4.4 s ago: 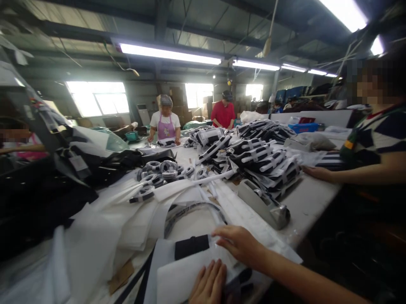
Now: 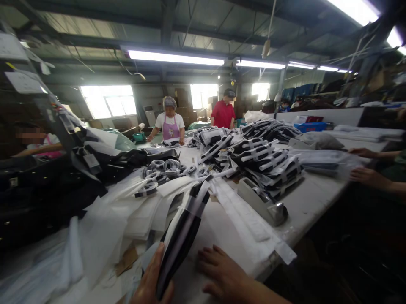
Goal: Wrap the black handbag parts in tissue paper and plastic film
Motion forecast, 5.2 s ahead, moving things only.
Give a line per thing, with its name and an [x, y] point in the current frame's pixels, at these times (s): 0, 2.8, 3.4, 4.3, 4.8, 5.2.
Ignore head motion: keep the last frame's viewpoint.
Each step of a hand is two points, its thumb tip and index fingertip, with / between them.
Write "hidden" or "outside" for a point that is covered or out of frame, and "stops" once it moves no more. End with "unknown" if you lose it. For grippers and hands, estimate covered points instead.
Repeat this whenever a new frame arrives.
black handbag panel with handle and white wrapping: [183, 232] [200, 269] [209, 266] [210, 260] stops
translucent plastic film strip: hidden [184, 248] [203, 286] [203, 280] [203, 273] [203, 275]
right hand: [203, 299]/[193, 271] [186, 258]/[183, 260] outside outside/[213, 303] [211, 292]/[208, 293] outside

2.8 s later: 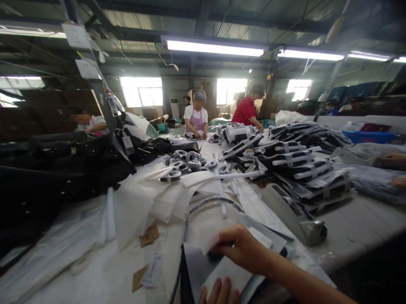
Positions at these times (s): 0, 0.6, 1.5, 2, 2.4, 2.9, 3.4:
black handbag panel with handle and white wrapping: [225, 266] [233, 266] [232, 260] [232, 258] stops
translucent plastic film strip: [209, 241] [225, 283] [224, 277] [224, 270] [224, 272] [223, 275] [223, 271]
right hand: [211, 251]/[208, 252] outside outside/[234, 303] [232, 292]/[228, 292] outside outside outside

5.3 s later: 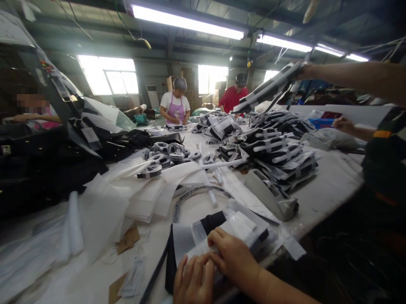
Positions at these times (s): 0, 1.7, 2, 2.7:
black handbag panel with handle and white wrapping: [213, 243] hidden hidden [205, 253]
piece of clear tape: hidden [298, 209] [300, 217] [207, 255]
right hand: [213, 254]/[211, 250] [300, 208]/[299, 209] [302, 218]/[300, 219] [215, 263]/[215, 261]

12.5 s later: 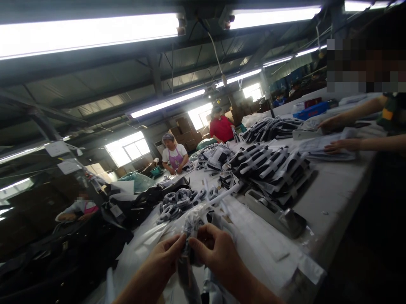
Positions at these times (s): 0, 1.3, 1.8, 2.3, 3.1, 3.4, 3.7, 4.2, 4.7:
black handbag panel with handle and white wrapping: [200, 253] hidden [175, 254] [179, 269] [177, 275] [174, 276] [175, 278] [182, 277] [187, 273]
small brown cardboard strip: hidden hidden [210, 208] hidden hidden [165, 252] [175, 258] hidden hidden

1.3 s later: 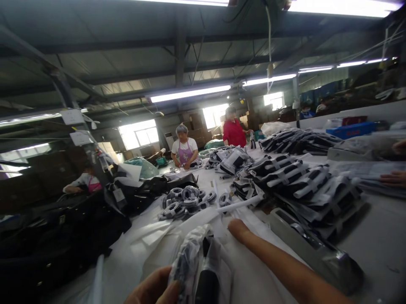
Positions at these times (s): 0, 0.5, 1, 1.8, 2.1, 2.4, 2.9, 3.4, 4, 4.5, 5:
black handbag panel with handle and white wrapping: hidden [196, 294] outside outside outside outside outside outside outside outside outside
small brown cardboard strip: hidden [233, 223] hidden hidden [184, 292] outside hidden hidden hidden hidden hidden

